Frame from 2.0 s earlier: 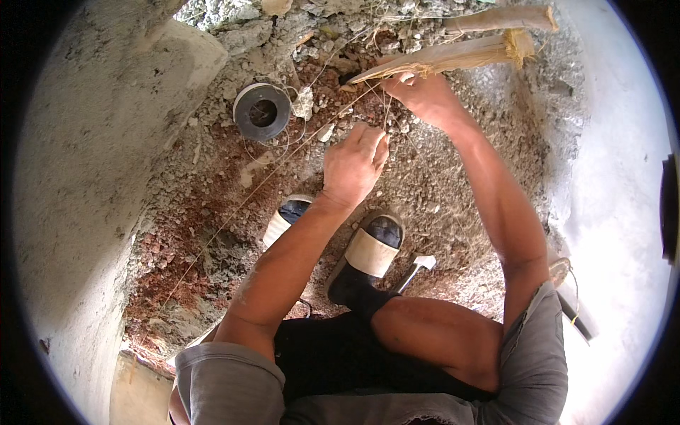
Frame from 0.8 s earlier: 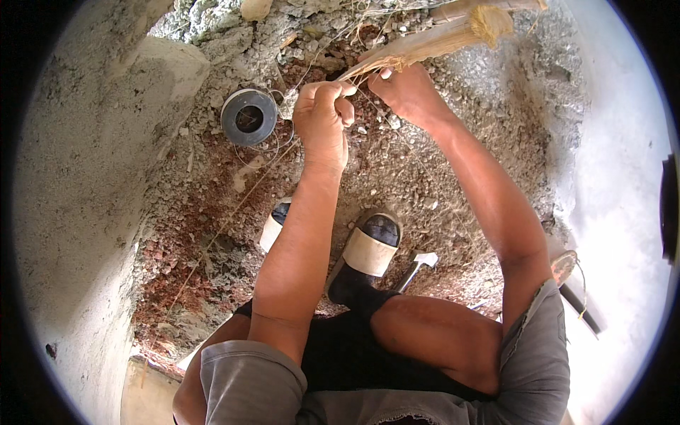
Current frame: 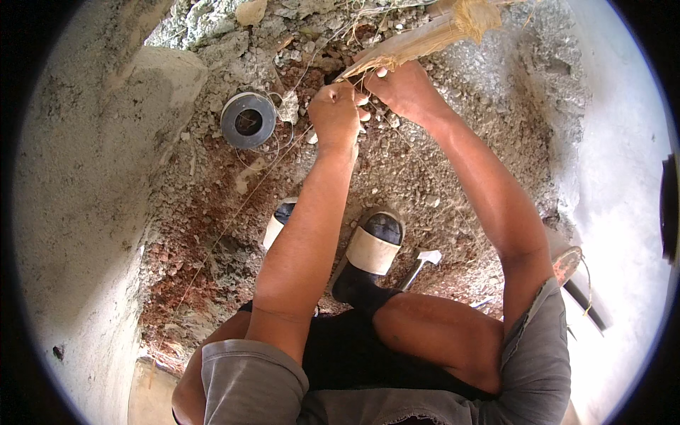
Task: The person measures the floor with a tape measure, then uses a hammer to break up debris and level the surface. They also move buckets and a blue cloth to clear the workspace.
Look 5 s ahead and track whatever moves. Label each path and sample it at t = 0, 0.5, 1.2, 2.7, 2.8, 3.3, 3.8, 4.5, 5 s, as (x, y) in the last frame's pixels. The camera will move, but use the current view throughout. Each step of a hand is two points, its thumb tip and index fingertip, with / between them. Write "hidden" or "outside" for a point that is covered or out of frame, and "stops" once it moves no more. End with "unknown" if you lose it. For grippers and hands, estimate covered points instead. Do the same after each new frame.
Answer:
thin yellowish string: (359, 85) (358, 83) (359, 85) (350, 87) (350, 88) (347, 90) (337, 95) (343, 93) (349, 91)
left hand: (349, 85)/(354, 88) (347, 84)/(356, 85) (358, 80)/(356, 87) (334, 79)/(324, 75) (334, 76)/(326, 73) (337, 78)/(334, 76) (335, 81)/(336, 78) (336, 75)/(334, 75) (340, 77)/(325, 59)
right hand: (367, 76)/(366, 68) (367, 79)/(371, 73) (366, 76)/(367, 70) (368, 83)/(373, 79) (366, 79)/(368, 71) (363, 101)/(363, 86) (344, 111)/(341, 85) (356, 113)/(354, 87) (436, 252)/(441, 252)

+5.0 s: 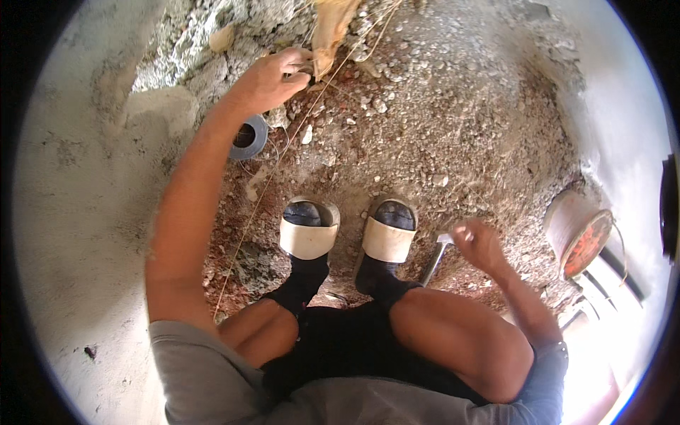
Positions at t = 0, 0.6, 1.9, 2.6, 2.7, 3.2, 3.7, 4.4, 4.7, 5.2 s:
metal hammer with dark handle: (438, 256) (436, 253) (434, 255) (437, 259) (434, 262) (434, 260) (434, 254) (437, 258) (434, 341) (490, 361)
left hand: (314, 78)/(301, 63) (315, 83)/(294, 75) (312, 85)/(300, 67) (298, 88)/(282, 78) (312, 85)/(308, 68) (309, 80)/(309, 65) (307, 78)/(289, 63) (239, 76)/(233, 70) (401, 419)/(404, 392) (386, 380)/(374, 369)
right hand: (453, 232)/(459, 233) (425, 256)/(434, 261) (423, 259)/(435, 260) (437, 245)/(444, 249) (436, 240)/(442, 243) (429, 245)/(435, 249) (431, 261)/(439, 268) (425, 276)/(426, 278) (423, 362)/(421, 365) (485, 381)/(485, 382)

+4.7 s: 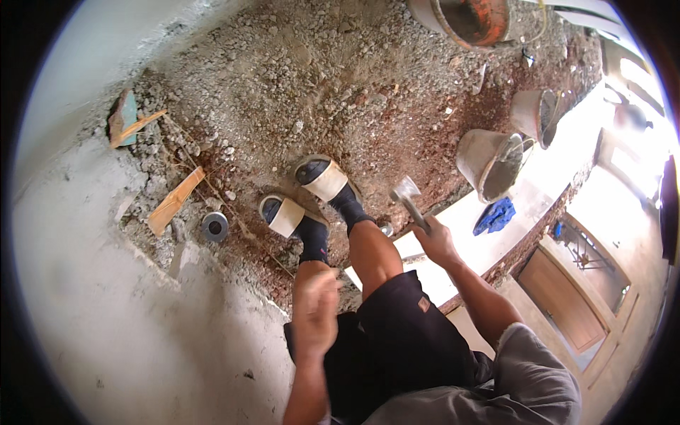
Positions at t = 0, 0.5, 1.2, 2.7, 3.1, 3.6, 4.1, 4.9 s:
metal hammer with dark handle: (412, 207) (478, 186) (408, 106) (282, 81) stops
orange and black tape measure: (387, 229) (387, 229) (387, 229) (311, 195) (326, 174) (314, 175) (339, 160) (278, 92)
left hand: (333, 295)/(330, 278) (378, 266)/(373, 262) (396, 295)/(398, 287) (306, 222)/(297, 206) (308, 212)/(308, 198) (305, 211)/(302, 196) (334, 204)/(335, 208) (339, 252)/(337, 247)
right hand: (415, 229)/(424, 230) (485, 207)/(494, 205) (438, 106)/(443, 90) (323, 217)/(296, 224) (333, 206)/(302, 195) (321, 206)/(288, 201) (345, 191)/(317, 192) (275, 109)/(276, 99)

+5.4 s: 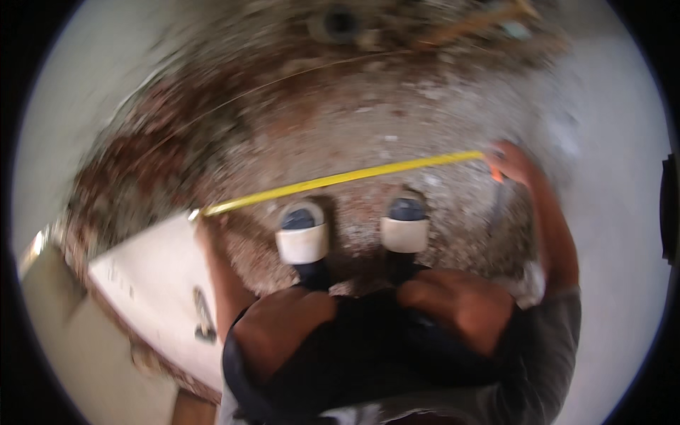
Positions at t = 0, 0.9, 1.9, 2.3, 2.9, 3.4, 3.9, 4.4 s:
orange and black tape measure: (499, 167) (481, 155) (469, 201) (488, 241) (488, 236) (486, 228) (479, 234) (478, 252)
left hand: (203, 212)/(206, 208) (190, 213)/(197, 205) (374, 131)/(368, 119) (526, 25)/outside (517, 16)/(509, 16) (534, 19)/(527, 13) (519, 18)/(512, 11) (497, 14)/outside
right hand: (488, 157)/(490, 153) (471, 145)/(471, 145) (459, 178)/(462, 179) (502, 222)/(494, 225) (503, 217)/(493, 218) (499, 207)/(489, 209) (489, 215)/(483, 219) (488, 236)/(484, 237)

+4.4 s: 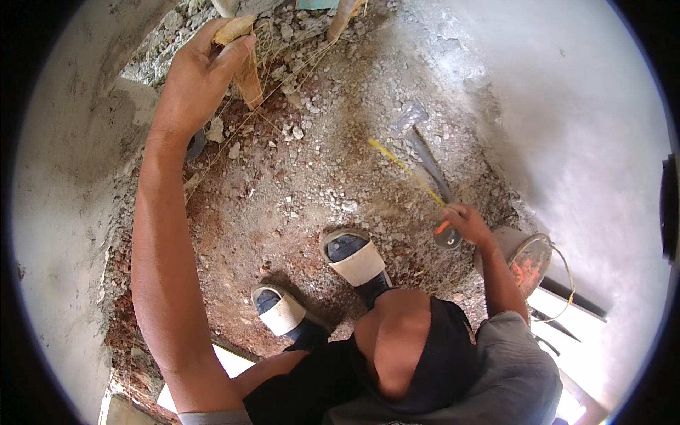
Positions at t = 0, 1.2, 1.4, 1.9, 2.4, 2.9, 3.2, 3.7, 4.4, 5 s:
metal hammer with dark handle: (423, 151) (423, 152) (420, 138) (456, 70) (354, 68) (398, 84) (389, 129) (395, 151) stops
orange and black tape measure: (446, 233) hidden hidden hidden (467, 208) (467, 208) (467, 208) (470, 211) (308, 252) (294, 230)
left hand: (249, 42)/(243, 28) (247, 45)/(242, 36) (249, 43)/(242, 34) (249, 41)/(241, 32) (252, 42)/(247, 33) (252, 44)/(245, 33) (245, 39)/(229, 31) (270, 142)/(253, 119) (340, 222)/(323, 215) (309, 198)/(305, 212)
right hand: (446, 213)/(446, 214) (442, 181)/(454, 172) (416, 154)/(427, 150) (471, 32)/(456, 61) (344, 48)/(331, 71) (382, 75)/(374, 89) (380, 134)/(392, 126) (460, 206)/(478, 203) (320, 239)/(325, 227) (399, 98)/(392, 104)

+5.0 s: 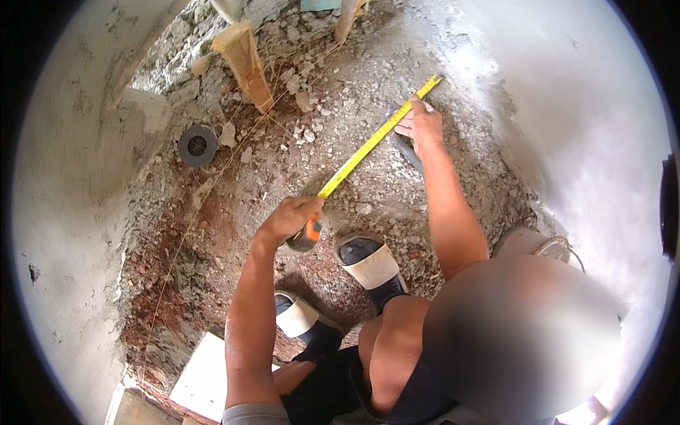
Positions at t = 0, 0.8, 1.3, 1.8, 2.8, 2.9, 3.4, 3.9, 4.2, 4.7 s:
right hand: (412, 98)/(405, 104) (426, 89)/(418, 95) (423, 88)/(417, 95) (421, 88)/(415, 96) (416, 90)/(410, 95) stops

